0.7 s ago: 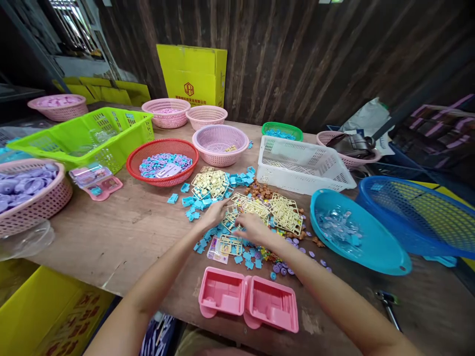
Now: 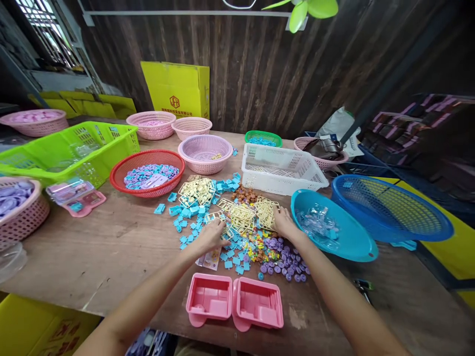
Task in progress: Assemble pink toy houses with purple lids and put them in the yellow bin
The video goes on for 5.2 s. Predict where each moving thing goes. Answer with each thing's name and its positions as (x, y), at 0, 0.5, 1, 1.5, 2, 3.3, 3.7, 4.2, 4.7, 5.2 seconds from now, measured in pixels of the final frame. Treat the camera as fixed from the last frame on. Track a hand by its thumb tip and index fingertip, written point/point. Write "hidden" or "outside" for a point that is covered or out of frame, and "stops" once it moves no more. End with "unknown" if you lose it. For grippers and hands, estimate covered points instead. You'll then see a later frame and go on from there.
single cream plastic frame: hidden hidden hidden hidden hidden (241, 233) (274, 248) (251, 256) (254, 252) (244, 259)
left hand: (228, 241)/(227, 227) (224, 234)/(221, 225) (219, 227)/(216, 226) (234, 219)/(226, 222) (217, 210)/(222, 208) (218, 213)/(220, 201) (205, 203)/(203, 202) (211, 258)/(202, 255) (201, 252)/(197, 251) (225, 244)/(224, 249)
right hand: (272, 224)/(268, 206) (277, 221)/(269, 211) (275, 216)/(275, 204) (239, 219)/(244, 223) (231, 218)/(234, 213) (245, 235)/(241, 234) (274, 247)/(272, 244) (251, 256)/(249, 256) (253, 250)/(254, 249) (247, 262)/(249, 263)

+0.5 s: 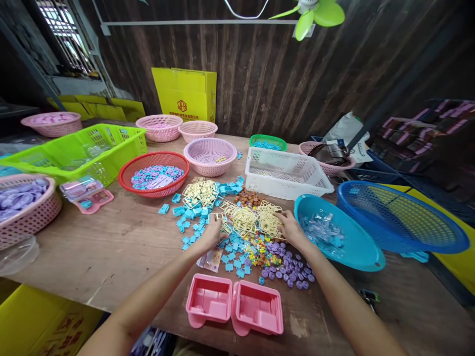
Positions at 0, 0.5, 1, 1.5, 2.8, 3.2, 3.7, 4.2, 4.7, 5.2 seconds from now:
single cream plastic frame: hidden hidden hidden hidden (242, 236) (276, 252) (252, 260) (256, 255) (245, 262) (262, 290)
left hand: (226, 237)/(223, 227) (221, 229)/(219, 228) (236, 221)/(228, 224) (220, 212)/(224, 210) (221, 215)/(223, 203) (208, 205)/(206, 204) (212, 260)/(204, 256) (203, 253)/(199, 252) (227, 246)/(225, 251) (253, 313)/(251, 260)
right hand: (280, 226)/(272, 215) (277, 220)/(278, 208) (241, 221)/(246, 226) (233, 221)/(236, 216) (246, 238)/(243, 237) (276, 251)/(274, 248) (252, 260)/(250, 259) (254, 254)/(255, 252) (247, 265)/(250, 266) (266, 290)/(256, 277)

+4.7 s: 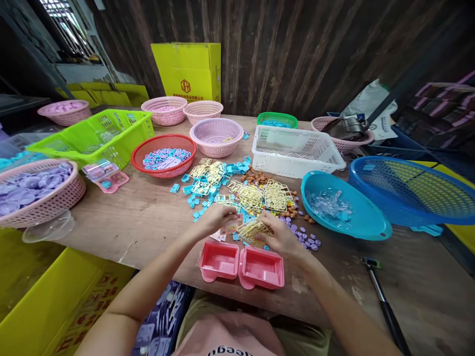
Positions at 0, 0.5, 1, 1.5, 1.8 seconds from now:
single cream plastic frame: (251, 230) (266, 254) (252, 255) (262, 260) (262, 260)
left hand: (234, 218)/(232, 222) (258, 271)/(256, 230) (250, 282)/(255, 242) (259, 283)/(256, 231) (223, 204)/(223, 197)
right hand: (253, 232)/(256, 234) (270, 254)/(261, 245) (258, 260)/(254, 257) (266, 244)/(260, 226) (278, 205)/(274, 191)

